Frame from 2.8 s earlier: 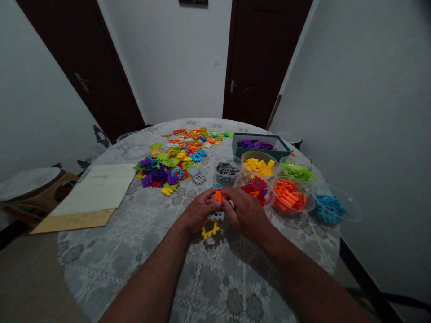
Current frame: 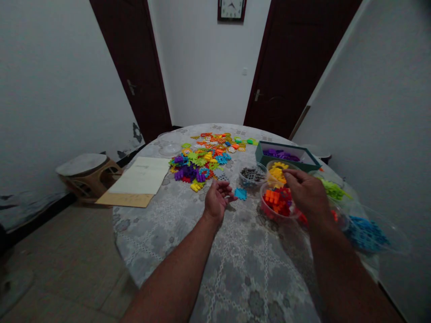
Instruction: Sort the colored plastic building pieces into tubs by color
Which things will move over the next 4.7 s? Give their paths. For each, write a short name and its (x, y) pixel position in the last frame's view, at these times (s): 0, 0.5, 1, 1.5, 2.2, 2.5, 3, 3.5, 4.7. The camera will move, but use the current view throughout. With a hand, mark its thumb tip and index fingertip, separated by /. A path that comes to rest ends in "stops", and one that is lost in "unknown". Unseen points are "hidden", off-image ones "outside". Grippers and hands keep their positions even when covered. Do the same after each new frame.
bunch of mixed-color building pieces: (192, 166) (192, 166) (197, 166) (197, 170) (208, 189) (211, 195) (213, 205) (214, 201) (219, 191)
left hand: (215, 179)/(227, 184) (211, 178)/(220, 184) (185, 161)/(180, 155) (194, 150)/(186, 150) (207, 171)/(199, 165) (213, 178)/(202, 171) (219, 184)/(208, 177) (223, 186)/(212, 175) (215, 172)/(214, 172)
right hand: (285, 174)/(280, 172) (242, 201)/(237, 196) (218, 227)/(213, 216) (219, 230)/(216, 218) (222, 222)/(218, 208) (219, 224)/(217, 207) (226, 220)/(219, 208) (227, 215)/(220, 206) (242, 204)/(240, 187)

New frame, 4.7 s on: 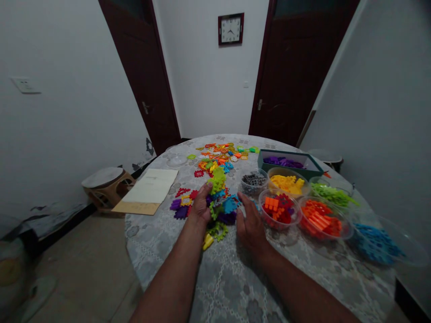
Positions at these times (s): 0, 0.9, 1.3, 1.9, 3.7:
bunch of mixed-color building pieces: (220, 199) (228, 203) (226, 201) (229, 202) (235, 202)
lime green square piece: hidden (248, 187) (280, 187) (338, 191) hidden
left hand: (214, 181)/(215, 180) (229, 194)/(223, 184) (227, 187)/(222, 182) (231, 188)/(227, 183) (232, 190)/(237, 189)
right hand: (240, 211)/(238, 195) (252, 199)/(254, 184) (291, 192)/(285, 180) (356, 195)/(342, 185) (249, 195)/(248, 187)

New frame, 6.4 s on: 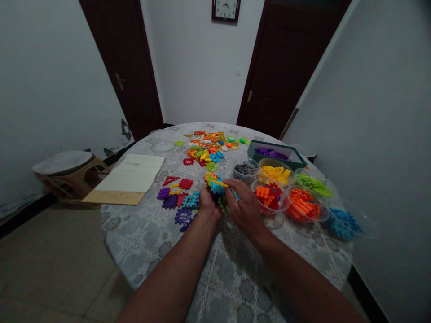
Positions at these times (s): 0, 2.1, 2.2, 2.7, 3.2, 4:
blue square piece: (217, 188) (259, 176) (308, 179) (338, 205) hidden hidden
left hand: (211, 182)/(217, 182) (213, 180)/(220, 177) (214, 181)/(220, 178) (218, 183)/(224, 185) (217, 180)/(220, 185) (220, 182)/(226, 186)
right hand: (228, 190)/(221, 183) (268, 180)/(269, 173) (317, 184)/(319, 178) (341, 202)/(340, 195) (232, 202)/(230, 190) (262, 170)/(257, 165)

